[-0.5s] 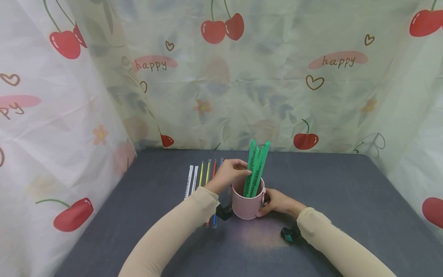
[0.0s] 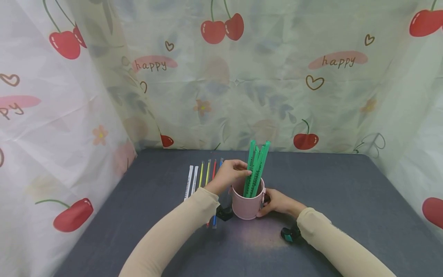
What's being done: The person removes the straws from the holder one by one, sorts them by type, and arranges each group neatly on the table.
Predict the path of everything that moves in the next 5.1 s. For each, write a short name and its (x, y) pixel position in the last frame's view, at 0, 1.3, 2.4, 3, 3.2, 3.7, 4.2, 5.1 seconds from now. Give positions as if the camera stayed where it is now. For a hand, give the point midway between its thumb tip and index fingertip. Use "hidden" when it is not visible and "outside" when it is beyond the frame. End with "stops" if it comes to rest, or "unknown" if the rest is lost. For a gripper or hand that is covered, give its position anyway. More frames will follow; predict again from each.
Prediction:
green wrapped straw: (249, 168) (243, 164) (240, 159) (236, 154) (234, 151) (227, 151) (216, 156) (203, 165)
left hand: (250, 169) (245, 160) (241, 152) (236, 144) (234, 141) (225, 139) (216, 143) (206, 153)

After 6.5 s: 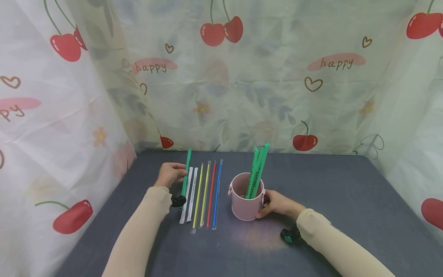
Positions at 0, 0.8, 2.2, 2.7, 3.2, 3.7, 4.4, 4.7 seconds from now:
green wrapped straw: (186, 180) (181, 189) (181, 193) stops
left hand: (188, 168) (184, 178) (185, 182) stops

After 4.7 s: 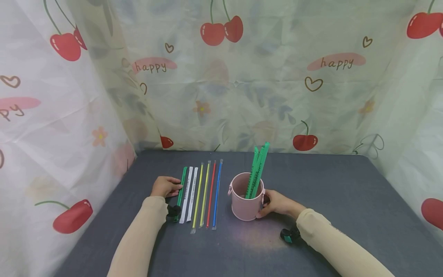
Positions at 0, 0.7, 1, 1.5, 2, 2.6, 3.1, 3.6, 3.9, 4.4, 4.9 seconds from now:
green wrapped straw: (253, 172) (253, 172) (253, 172) (253, 172) (253, 172) (253, 172) (253, 172) (253, 173) (252, 172) (246, 168) (242, 165)
left hand: (182, 182) (184, 174) (193, 166) (213, 154) (234, 156) (246, 163) (252, 168) (253, 170) (252, 169) (246, 163) (242, 158)

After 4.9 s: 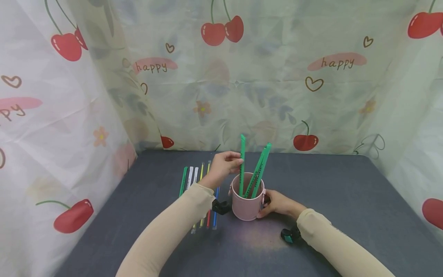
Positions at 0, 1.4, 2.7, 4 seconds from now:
green wrapped straw: (242, 165) (233, 158) (200, 167) (179, 188)
left hand: (242, 158) (230, 142) (201, 149) (182, 170)

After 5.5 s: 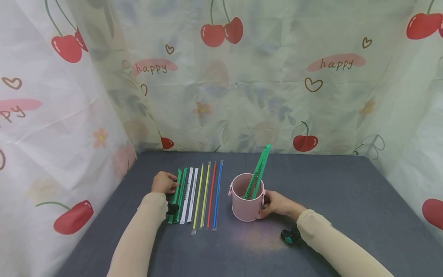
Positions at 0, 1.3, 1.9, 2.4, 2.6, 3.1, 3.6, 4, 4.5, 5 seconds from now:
left hand: (179, 180) (180, 181) (180, 181) (179, 182) (179, 182) (179, 182) (179, 182) (177, 180) (185, 168) (210, 157)

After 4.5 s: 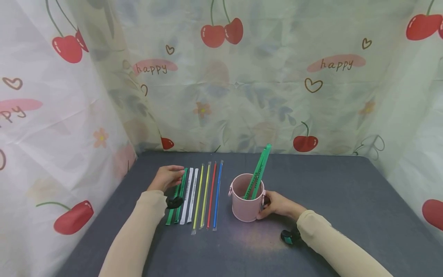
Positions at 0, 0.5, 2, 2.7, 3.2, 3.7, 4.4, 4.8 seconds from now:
green wrapped straw: (255, 173) (255, 173) (255, 173) (256, 174) (254, 172) (249, 169) (242, 165) (239, 161)
left hand: (185, 168) (210, 157) (252, 169) (255, 174) (254, 174) (250, 168) (243, 159) (239, 153)

